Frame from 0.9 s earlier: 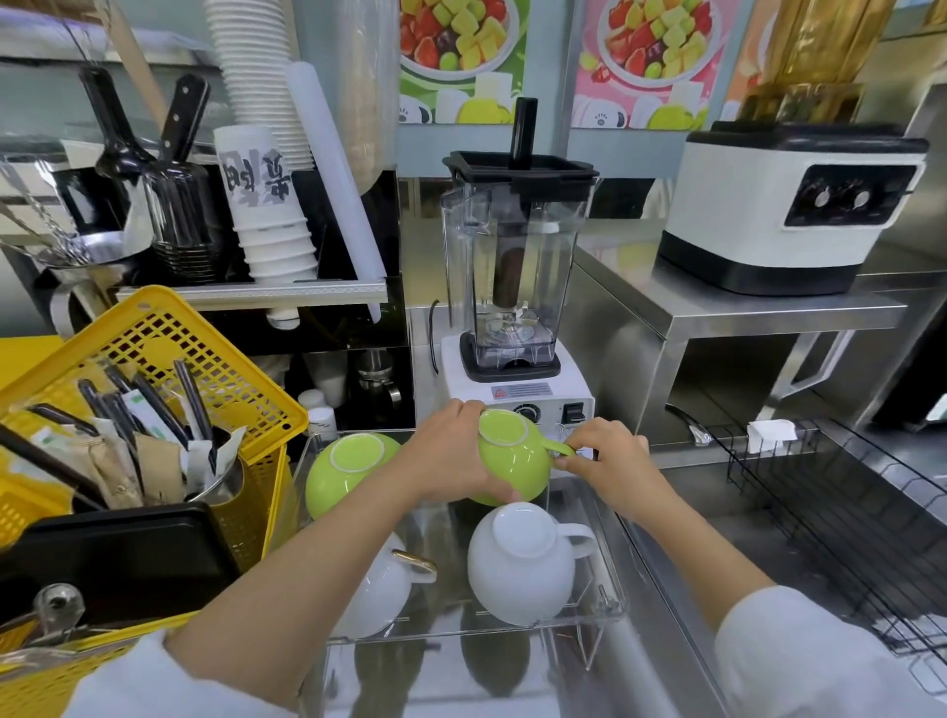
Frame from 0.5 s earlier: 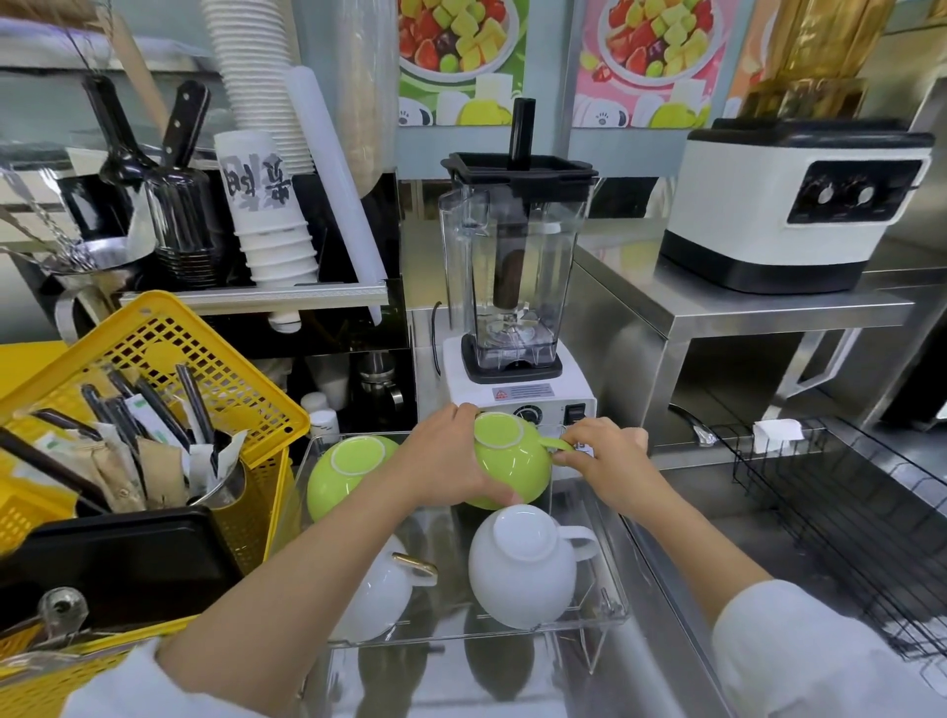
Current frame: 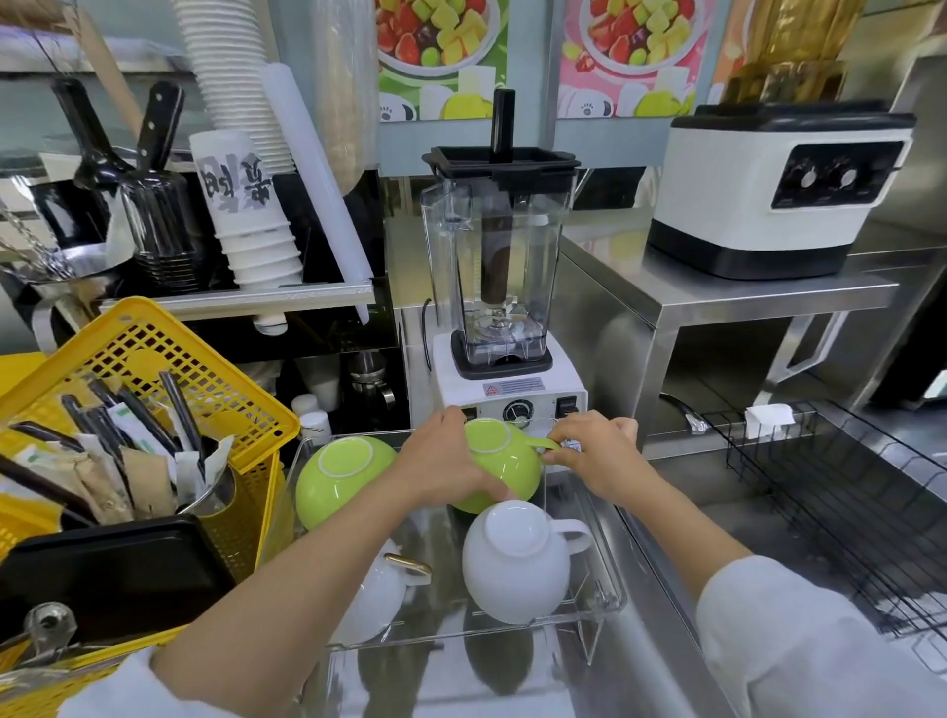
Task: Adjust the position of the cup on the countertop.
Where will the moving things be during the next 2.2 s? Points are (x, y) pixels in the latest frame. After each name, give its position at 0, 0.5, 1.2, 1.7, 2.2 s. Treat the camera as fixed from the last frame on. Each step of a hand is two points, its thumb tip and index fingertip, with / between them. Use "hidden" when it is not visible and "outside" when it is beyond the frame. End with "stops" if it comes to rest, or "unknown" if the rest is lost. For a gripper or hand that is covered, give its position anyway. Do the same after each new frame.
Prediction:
left hand: (521, 498)/(473, 429) (528, 496)/(467, 430) (526, 491)/(469, 432) (520, 495)/(511, 445) (528, 562)/(520, 509)
right hand: (538, 443)/(546, 452) (538, 450)/(543, 440) (540, 456)/(545, 447) (552, 456)/(552, 443) (558, 538)/(547, 521)

